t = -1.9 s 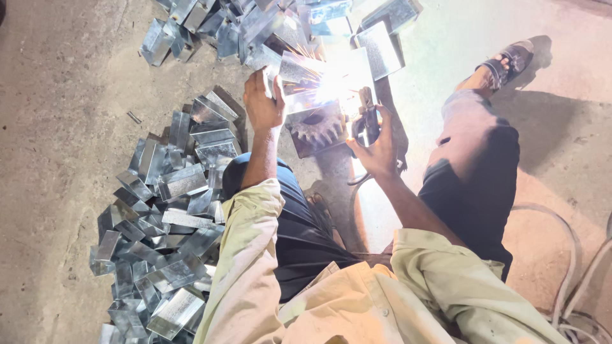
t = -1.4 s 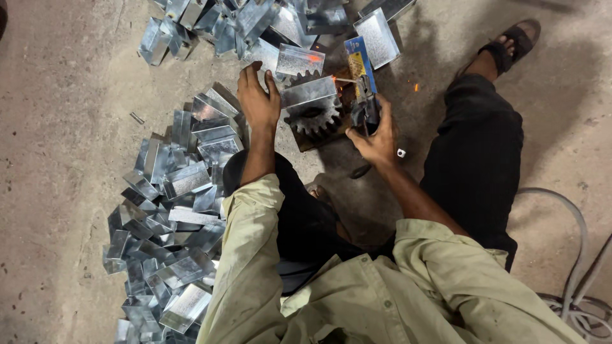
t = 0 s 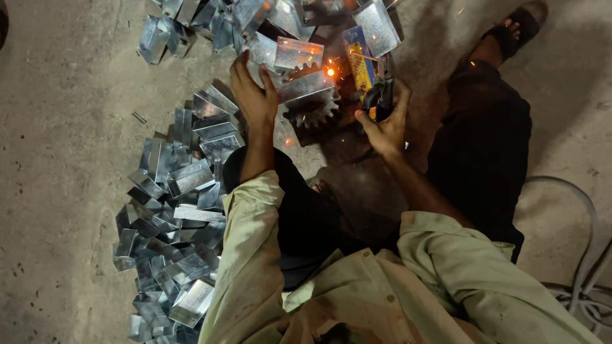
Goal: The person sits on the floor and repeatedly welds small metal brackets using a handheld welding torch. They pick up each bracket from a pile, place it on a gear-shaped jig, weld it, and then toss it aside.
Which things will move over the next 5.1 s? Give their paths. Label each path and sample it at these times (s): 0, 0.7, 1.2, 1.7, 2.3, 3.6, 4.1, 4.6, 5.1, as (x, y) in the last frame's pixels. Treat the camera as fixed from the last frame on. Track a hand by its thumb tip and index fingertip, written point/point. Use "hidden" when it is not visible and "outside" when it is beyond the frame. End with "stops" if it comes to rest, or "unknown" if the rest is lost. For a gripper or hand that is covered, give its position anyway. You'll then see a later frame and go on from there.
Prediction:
black welding electrode holder: (382, 89) (374, 103) (366, 106) (366, 106) (366, 106) (376, 101) (374, 103) (366, 108) (369, 108)
left hand: (264, 67)/(247, 50) (296, 74)/(291, 70) (290, 79)/(294, 81) (258, 75)/(267, 84) (259, 79)/(266, 86) (314, 98)/(309, 87) (308, 91)/(314, 78) (295, 89)/(301, 63) (268, 78)/(271, 59)
right hand: (357, 113)/(390, 79) (354, 121)/(386, 92) (349, 127)/(375, 92) (350, 129)/(373, 95) (350, 128)/(374, 95) (355, 123)/(386, 93) (352, 125)/(382, 94) (348, 130)/(374, 96) (348, 128)/(372, 95)

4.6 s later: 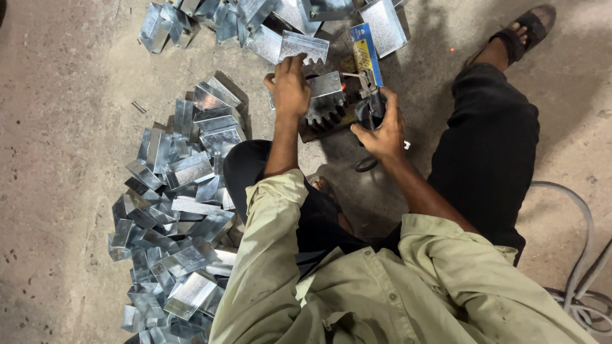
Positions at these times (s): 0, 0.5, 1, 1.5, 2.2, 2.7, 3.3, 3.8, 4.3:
galvanized metal bracket: (311, 90) (310, 88) (310, 88) (310, 88) (310, 88) (314, 88) (299, 58) (307, 76) (306, 78)
black welding electrode holder: (373, 101) (376, 101) (371, 100) (370, 98) (384, 91) (386, 92) (390, 88) (375, 93) (372, 102)
left hand: (298, 83)/(303, 56) (269, 76)/(271, 55) (265, 75)/(269, 58) (265, 73)/(268, 57) (258, 72)/(254, 52) (314, 100)/(309, 70) (302, 71)/(286, 67) (304, 73)/(303, 76) (260, 69)/(260, 75)
right hand: (354, 125)/(381, 88) (355, 123)/(379, 87) (354, 124)/(379, 86) (353, 120)/(376, 85) (363, 117)/(395, 82) (363, 116)/(396, 83) (366, 113)/(399, 80) (358, 120)/(384, 85) (356, 124)/(381, 92)

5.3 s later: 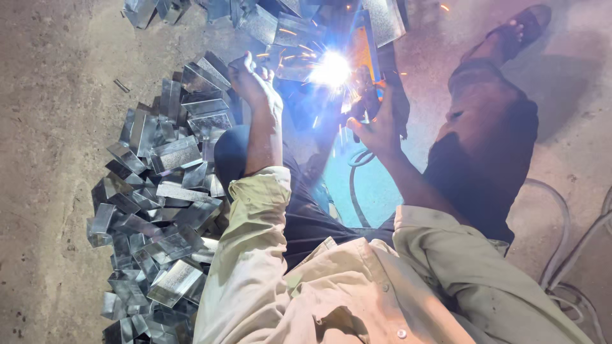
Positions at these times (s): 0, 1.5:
galvanized metal bracket: (304, 71) (192, 119)
black welding electrode holder: (367, 98) (383, 82)
left hand: (244, 55)/(245, 62) (208, 114)/(179, 97)
right hand: (352, 119)/(373, 84) (367, 107)/(396, 77)

